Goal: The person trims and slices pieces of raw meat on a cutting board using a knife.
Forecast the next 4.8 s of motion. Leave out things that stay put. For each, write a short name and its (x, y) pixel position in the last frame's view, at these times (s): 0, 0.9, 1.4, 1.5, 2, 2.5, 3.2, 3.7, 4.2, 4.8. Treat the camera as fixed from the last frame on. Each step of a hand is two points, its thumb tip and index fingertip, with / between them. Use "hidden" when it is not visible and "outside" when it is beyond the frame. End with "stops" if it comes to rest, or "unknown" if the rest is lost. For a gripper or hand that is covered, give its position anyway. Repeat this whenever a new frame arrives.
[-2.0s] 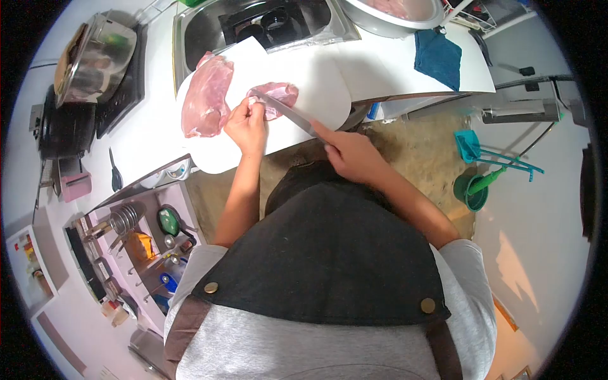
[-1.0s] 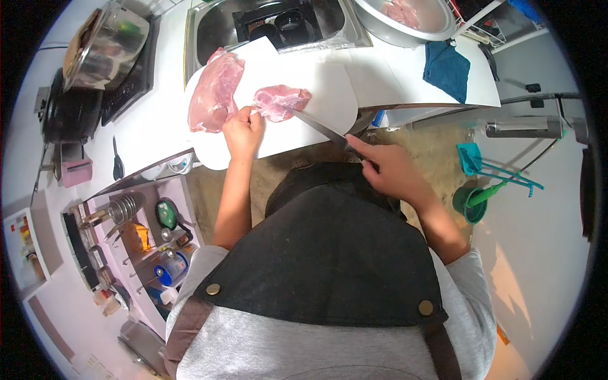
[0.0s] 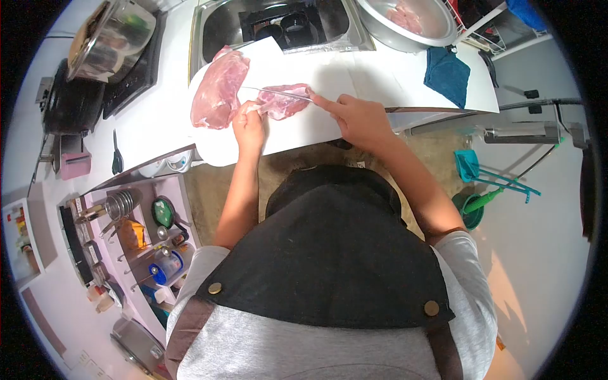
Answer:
kitchen knife: (298, 97) (327, 99) (324, 109) (322, 109) (313, 125) (318, 130) (394, 122) (435, 158) (433, 149) (375, 120)
left hand: (254, 107)/(262, 113) (268, 101)/(266, 105) (284, 104)/(272, 94) (278, 103)/(267, 97) (265, 112)/(256, 120) (243, 121)/(240, 128) (351, 148)/(356, 145) (346, 110)/(345, 109) (347, 114)/(348, 113) (289, 112)/(282, 106)
right hand: (340, 115)/(317, 96) (353, 127)/(343, 101) (352, 136)/(340, 110) (350, 135)/(338, 110) (339, 148)/(327, 123) (348, 153)/(335, 130) (408, 161)/(406, 132) (442, 197)/(445, 173) (446, 184)/(444, 158) (396, 144)/(381, 115)

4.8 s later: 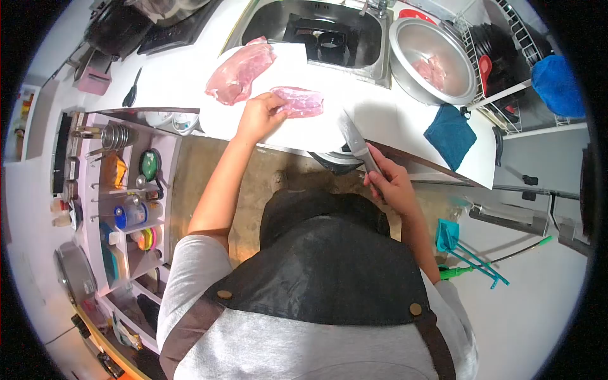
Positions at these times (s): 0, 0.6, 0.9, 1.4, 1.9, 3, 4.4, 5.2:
kitchen knife: (359, 147) (316, 124) (317, 123) (293, 110) (290, 113) (290, 113) (296, 113) (309, 130)
left hand: (287, 113)/(284, 105) (270, 109)/(273, 103) (281, 107)/(282, 98) (273, 108)/(272, 106) (271, 107)/(271, 102) (264, 114)/(264, 109) (279, 107)/(276, 106) (271, 112)/(270, 111)
right hand: (370, 175)/(367, 145) (327, 159)/(329, 131) (326, 158)/(329, 132) (309, 138)/(307, 112) (311, 137)/(303, 115) (315, 135)/(306, 115) (315, 139)/(309, 115) (342, 162)/(329, 137)

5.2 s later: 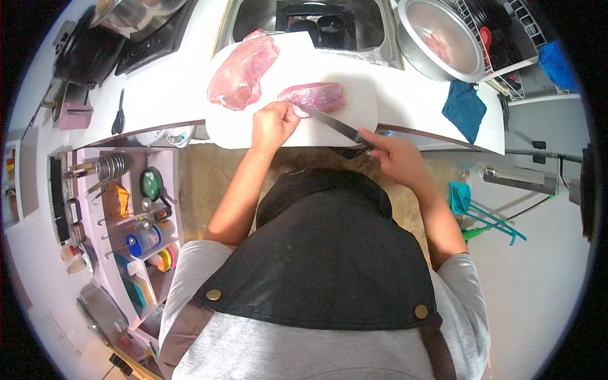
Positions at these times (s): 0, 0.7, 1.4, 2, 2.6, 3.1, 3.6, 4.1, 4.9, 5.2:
kitchen knife: (337, 125) (314, 108) (319, 115) (326, 100) (327, 101) (345, 112) (339, 118) (318, 102) (343, 115) (349, 117)
smaller piece of raw meat: (313, 98) (312, 99) (312, 104) (322, 87) stops
left hand: (290, 111)/(289, 110) (289, 111)/(287, 108) (288, 118)/(286, 118) (300, 101)/(298, 98) (297, 104)/(296, 104) (297, 107)/(293, 104) (293, 107)/(292, 109) (293, 109)/(293, 109) (292, 112)/(292, 113) (295, 113)/(294, 117)
right hand: (377, 154)/(361, 130) (345, 128)/(331, 108) (355, 130)/(336, 110) (358, 123)/(343, 101) (361, 120)/(344, 99) (382, 136)/(366, 115) (372, 137)/(355, 119) (350, 116)/(326, 100) (378, 130)/(360, 112) (379, 133)/(362, 116)

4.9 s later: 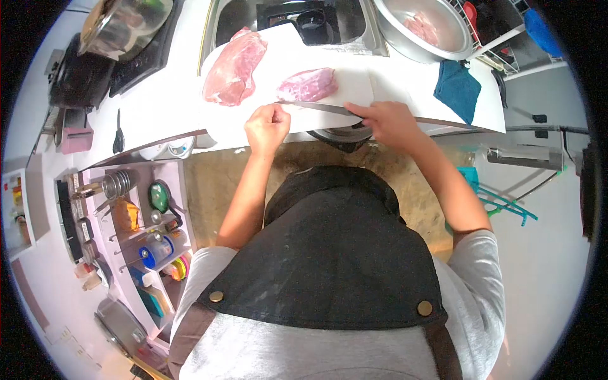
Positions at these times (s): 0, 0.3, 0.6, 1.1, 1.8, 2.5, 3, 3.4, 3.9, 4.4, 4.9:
kitchen knife: (330, 109) (336, 111) (335, 116) (328, 119) (345, 122) (414, 134) (434, 166) (430, 148) (425, 156) (407, 119) (402, 127)
left hand: (279, 113)/(280, 114) (282, 113)/(282, 117) (282, 114)/(282, 117) (283, 114)/(281, 117) (289, 123)/(286, 110) (276, 153)/(276, 149) (348, 111)/(343, 106) (350, 111)/(346, 106) (352, 111)/(349, 107) (315, 119)/(320, 111) (287, 97)/(290, 92)
right hand: (368, 120)/(346, 105) (369, 124)/(349, 108) (370, 133)/(352, 116) (364, 144)/(345, 121) (381, 153)/(367, 129) (424, 174)/(429, 148) (441, 205)/(445, 182) (442, 187)/(443, 164) (435, 190)/(437, 167) (415, 156)/(417, 129) (407, 166)/(412, 139)

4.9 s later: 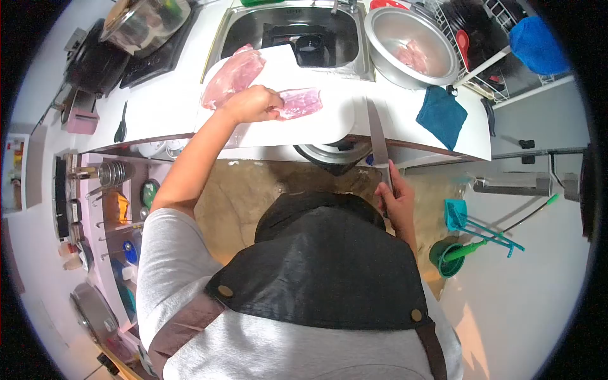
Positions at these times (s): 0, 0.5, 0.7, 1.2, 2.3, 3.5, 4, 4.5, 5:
kitchen knife: (379, 148) (384, 151) (386, 151) (358, 128) (326, 118) (346, 138) (358, 153) (355, 138) (329, 118)
smaller piece of raw meat: (295, 104) (300, 97) (278, 65) (308, 105) stops
left hand: (273, 112)/(277, 108) (280, 94)/(279, 93) (269, 52)/(268, 54) (317, 100)/(321, 102) (306, 103)/(306, 104) (310, 98)/(311, 101) (308, 97)/(309, 101) (308, 100)/(305, 105) (314, 105)/(309, 105)
right hand: (380, 186)/(388, 160) (380, 186)/(390, 163) (382, 184)/(393, 162) (354, 165)/(368, 136) (330, 156)/(336, 124) (368, 173)/(361, 145) (388, 186)/(374, 160) (376, 170)/(368, 141) (336, 151)/(341, 124)

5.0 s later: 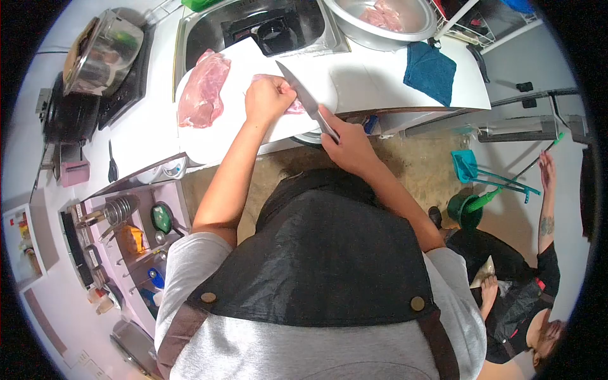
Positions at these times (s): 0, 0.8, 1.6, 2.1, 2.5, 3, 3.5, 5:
kitchen knife: (309, 104) (290, 95) (295, 87) (322, 79) (324, 85) (315, 95) (314, 108) (287, 130)
smaller piece of raw meat: (284, 96) (273, 97) (267, 100) (213, 82) (262, 101) (261, 102) (256, 100) (247, 102)
left hand: (290, 93)/(285, 95) (279, 101)/(276, 102) (263, 103)/(264, 112) (203, 70)/(215, 73) (255, 85)/(260, 92) (270, 102)/(276, 94) (266, 103)/(265, 99) (251, 100)/(251, 95)
right hand: (325, 137)/(323, 107) (308, 123)/(303, 96) (321, 117)/(309, 87) (344, 116)/(337, 84) (346, 121)/(340, 90) (336, 129)/(330, 99) (334, 133)/(327, 103) (306, 163)/(302, 132)

